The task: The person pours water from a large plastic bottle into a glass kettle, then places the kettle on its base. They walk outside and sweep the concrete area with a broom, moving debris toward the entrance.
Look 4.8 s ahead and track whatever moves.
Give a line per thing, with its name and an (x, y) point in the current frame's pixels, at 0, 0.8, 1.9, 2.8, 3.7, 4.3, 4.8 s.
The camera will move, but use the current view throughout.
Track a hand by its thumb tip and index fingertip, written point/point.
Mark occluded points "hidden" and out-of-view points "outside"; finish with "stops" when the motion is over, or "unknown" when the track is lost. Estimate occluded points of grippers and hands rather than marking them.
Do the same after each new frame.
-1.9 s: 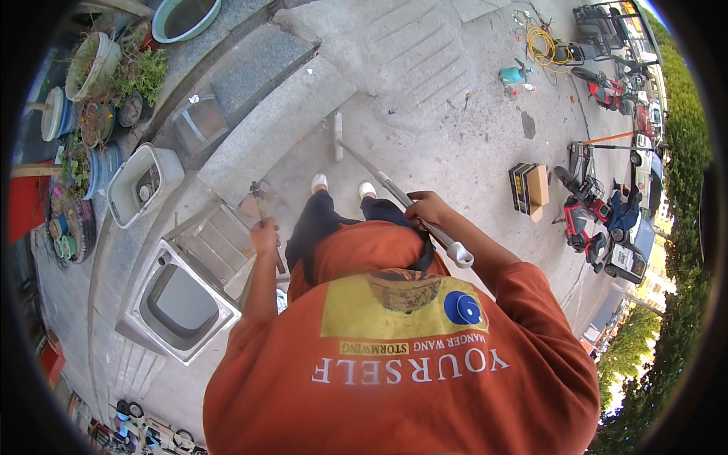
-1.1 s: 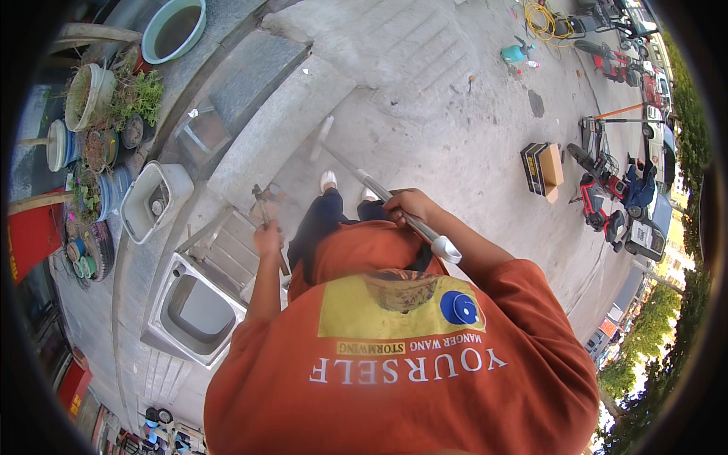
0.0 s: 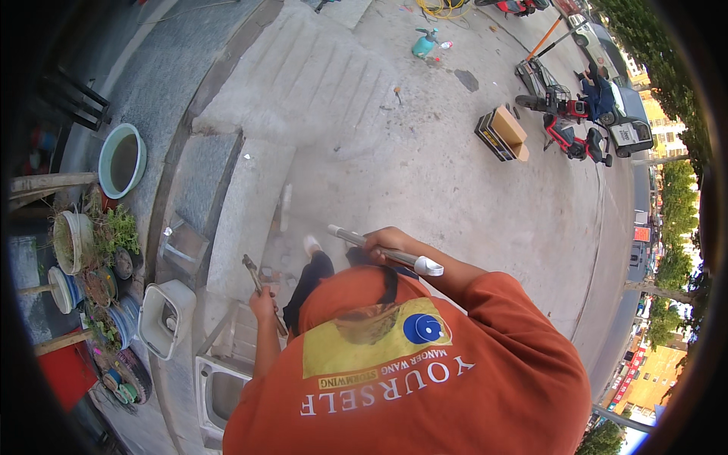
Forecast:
long-handled broom with white head: (347, 235) (456, 138) (466, 114) (486, 151) (482, 163) (447, 200) (429, 174)
claw hammer with wooden handle: (258, 284) (271, 263) (345, 226) (343, 236) (339, 248) (299, 275) (271, 321)
left hand: (266, 285)/(269, 290) (279, 260)/(281, 267) (355, 230)/(357, 242) (353, 236)/(355, 245) (349, 247)/(351, 257) (309, 280)/(311, 289) (281, 320)/(285, 326)
right hand: (367, 247)/(367, 249) (474, 168)/(472, 155) (515, 148)/(502, 137) (534, 186)/(524, 175) (525, 200)/(515, 189) (490, 242)/(483, 223) (460, 207)/(453, 190)

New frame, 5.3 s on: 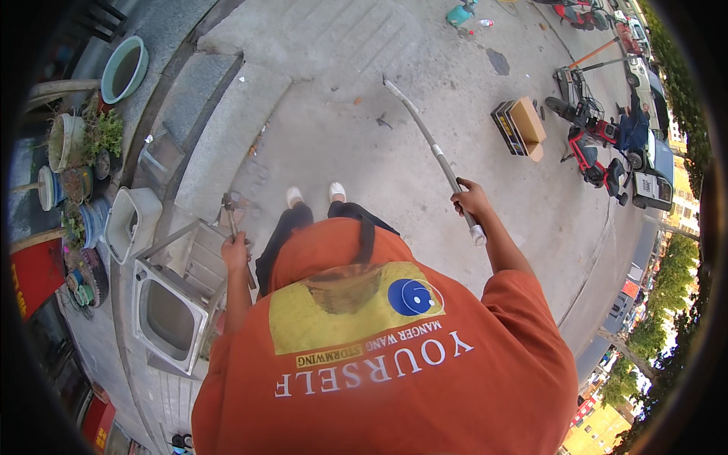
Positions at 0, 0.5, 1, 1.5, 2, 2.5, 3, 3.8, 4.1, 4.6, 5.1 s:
long-handled broom with white head: (435, 149) (382, 162) (370, 157) (351, 168) (335, 165) (321, 154) (305, 128) (239, 164) (201, 181) (145, 162) (145, 162)
claw hammer with wooden handle: (233, 225) (243, 236) (211, 214) (198, 213) (202, 213) (202, 213) (205, 231) (271, 269) (264, 268) (249, 269) (208, 217)
left hand: (242, 230)/(244, 239) (252, 243)/(255, 252) (217, 218)/(221, 227) (205, 218)/(208, 226) (208, 216)/(212, 225) (207, 218)/(212, 225) (212, 233)/(218, 241) (280, 265)/(291, 269) (272, 265)/(282, 267) (259, 266)/(267, 271) (213, 217)/(219, 222)
right hand: (454, 197)/(453, 184) (397, 203)/(398, 202) (371, 201)/(379, 182) (356, 210)/(360, 190) (316, 184)/(318, 185) (290, 165)/(295, 169) (257, 124)/(254, 127) (135, 175)/(133, 195) (107, 205)/(109, 219) (136, 160)/(142, 162) (317, 114)/(313, 118)

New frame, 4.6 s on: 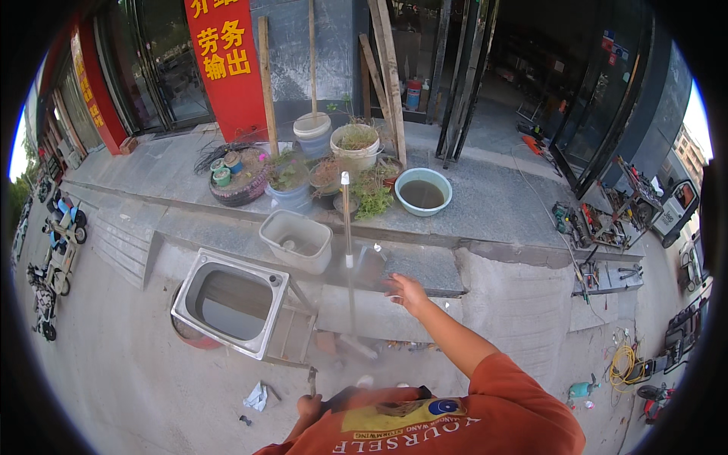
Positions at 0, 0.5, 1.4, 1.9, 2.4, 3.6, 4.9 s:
claw hammer with wooden handle: (313, 386) (342, 341) (521, 310) (558, 306) (582, 345) (619, 289) (593, 264)
left hand: (321, 396)/(316, 401) (352, 347)/(348, 351) (544, 310)/(539, 322) (577, 300)/(569, 307) (595, 297)/(589, 302) (611, 240)/(608, 245) (614, 252)/(613, 257)
right hand: (395, 275)/(390, 277) (468, 389)/(462, 387) (540, 324)/(532, 328) (572, 306)/(568, 308) (596, 324)/(597, 328) (631, 278)/(629, 285) (612, 284)/(613, 287)

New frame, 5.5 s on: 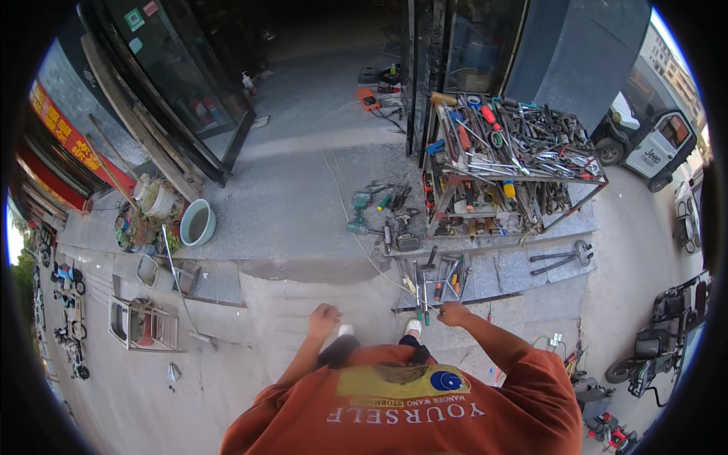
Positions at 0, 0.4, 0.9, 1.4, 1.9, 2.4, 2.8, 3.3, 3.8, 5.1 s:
left hand: (335, 307)/(335, 312) (318, 305)/(319, 307) (304, 313)/(305, 311) (328, 302)/(327, 302) (372, 294)/(371, 293) (435, 296)/(431, 296) (450, 297)/(447, 297) (470, 305)/(468, 304) (475, 293)/(473, 291) (525, 342)/(523, 339)
right hand: (438, 316)/(443, 315) (377, 308)/(381, 306) (303, 259)/(305, 256) (426, 300)/(428, 296) (454, 404)/(451, 405) (472, 380)/(469, 379) (494, 394)/(490, 394) (447, 421)/(443, 421) (453, 412)/(449, 412) (409, 416)/(406, 414)

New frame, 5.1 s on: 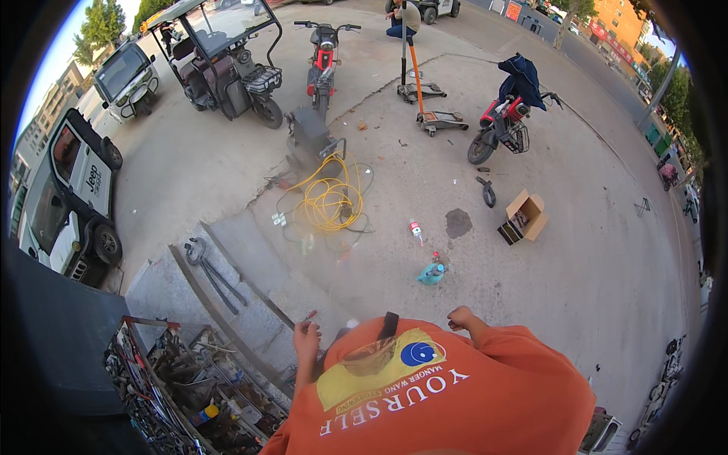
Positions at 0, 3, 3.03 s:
left hand: (312, 323)/(311, 323) (403, 30)/(405, 32) (404, 38)/(406, 41)
right hand: (447, 321)/(447, 323) (465, 119)/(464, 122) (466, 118)/(466, 121)

